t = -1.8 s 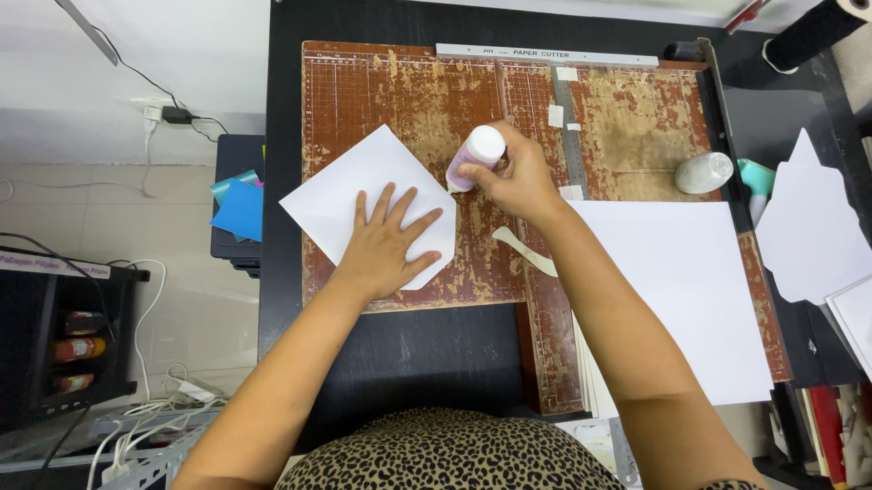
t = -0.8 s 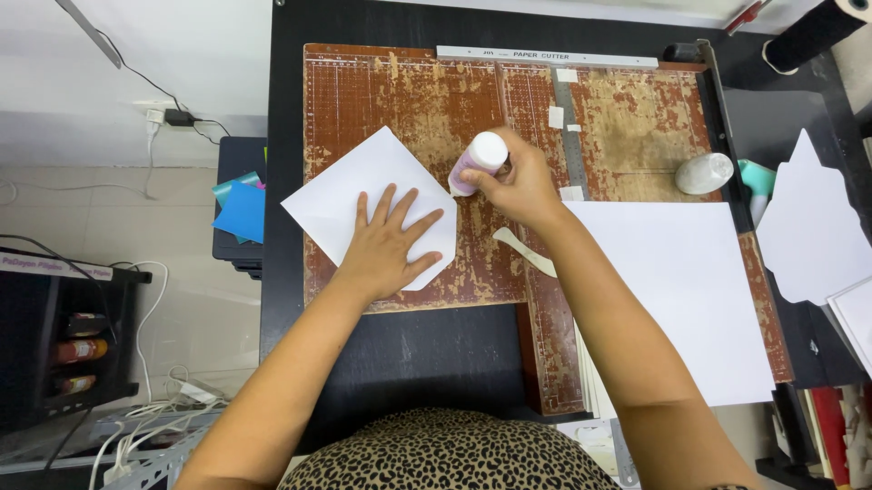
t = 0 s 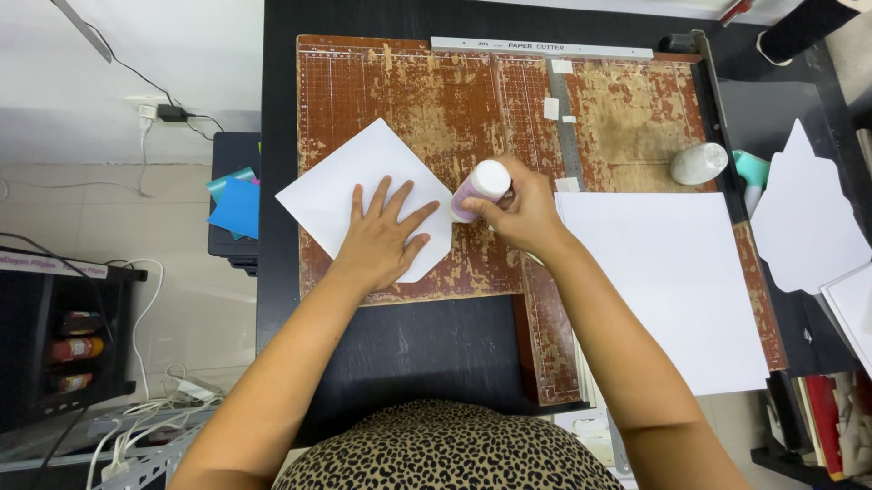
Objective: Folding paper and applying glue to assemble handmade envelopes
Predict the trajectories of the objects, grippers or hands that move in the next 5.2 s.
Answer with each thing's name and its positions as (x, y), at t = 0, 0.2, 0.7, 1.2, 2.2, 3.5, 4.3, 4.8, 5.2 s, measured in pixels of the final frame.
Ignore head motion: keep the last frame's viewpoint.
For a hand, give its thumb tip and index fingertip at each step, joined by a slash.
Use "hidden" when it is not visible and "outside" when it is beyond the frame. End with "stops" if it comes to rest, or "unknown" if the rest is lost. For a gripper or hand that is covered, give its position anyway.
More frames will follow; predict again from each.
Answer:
white glue bottle with pink label: (480, 191) (478, 203) (525, 183) (381, 236) (356, 253) (362, 257) (411, 258) (437, 254) (589, 154)
left hand: (428, 236)/(436, 206) (429, 236)/(436, 206) (394, 247)/(403, 228) (380, 279)/(331, 235) (380, 285)/(331, 234) (384, 289)/(331, 233) (395, 299)/(334, 234) (395, 303)/(335, 233) (391, 297)/(339, 222)
right hand: (469, 200)/(480, 173) (467, 215)/(477, 185) (527, 177)/(528, 166) (370, 248)/(380, 212) (346, 271)/(351, 237) (352, 276)/(357, 242) (394, 278)/(405, 244) (423, 268)/(437, 235) (613, 151)/(595, 156)

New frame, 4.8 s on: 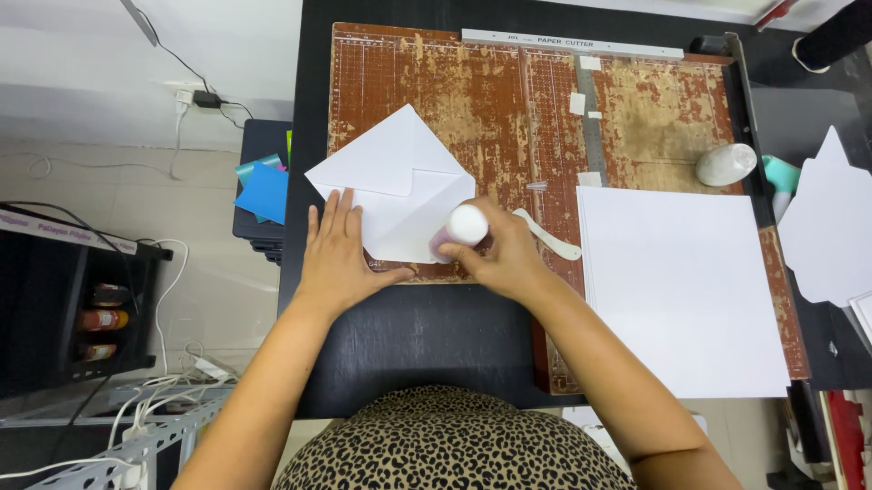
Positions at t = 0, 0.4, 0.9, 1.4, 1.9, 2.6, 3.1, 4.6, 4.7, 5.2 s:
white glue bottle with pink label: (459, 231) (614, 145) (640, 127) stops
white paper envelope: (394, 185) (401, 180) (402, 164) (402, 159) (398, 164) (398, 169) (398, 173) (435, 196) stops
cream bone folder: (548, 237) (548, 237) (548, 237) (548, 237) (548, 237) (548, 237) (548, 237) (483, 217) (489, 227) (509, 260)
left hand: (414, 280)/(360, 210) (411, 275)/(365, 199) (396, 214)/(359, 164) (396, 208)/(377, 163) (392, 221)/(390, 191) (375, 234)/(383, 196) (375, 236)/(384, 195) (452, 239)/(438, 199) (453, 239)/(439, 199) (446, 238)/(433, 204)
right hand: (445, 245)/(460, 214) (639, 143)/(620, 148) (610, 143)/(649, 119) (481, 185)/(503, 144) (420, 214)/(435, 164) (436, 210)/(463, 166) (389, 295)/(394, 233) (500, 234)/(484, 220) (507, 245)/(491, 230) (523, 279)/(510, 266)

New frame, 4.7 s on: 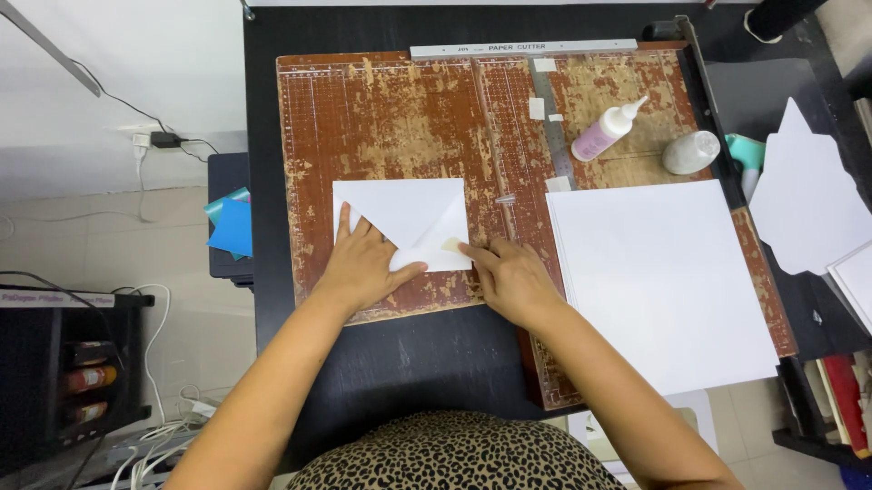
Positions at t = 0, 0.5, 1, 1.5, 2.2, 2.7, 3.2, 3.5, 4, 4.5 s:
white paper envelope: (401, 225) (403, 223) (388, 217) (379, 210) (386, 220) (390, 225) (393, 227) (393, 231) (354, 250) (500, 261)
cream bone folder: (459, 249) (483, 280) (433, 273) (383, 255) (402, 313) (550, 224) (560, 249) stops
left hand: (423, 266)/(405, 225) (418, 264)/(401, 229) (396, 228)/(369, 188) (372, 225)/(361, 188) (370, 228)/(372, 213) (321, 179)/(315, 183) (396, 248)/(370, 203) (385, 254)/(338, 212) (312, 260)/(270, 252) (438, 255)/(420, 245)
right hand: (479, 265)/(462, 251) (499, 299)/(486, 285) (449, 303)/(439, 284) (396, 294)/(387, 257) (423, 352)/(410, 313) (529, 237)/(543, 210) (344, 237)/(342, 192) (358, 209)/(365, 157) (357, 227)/(388, 177) (566, 305)/(562, 261)

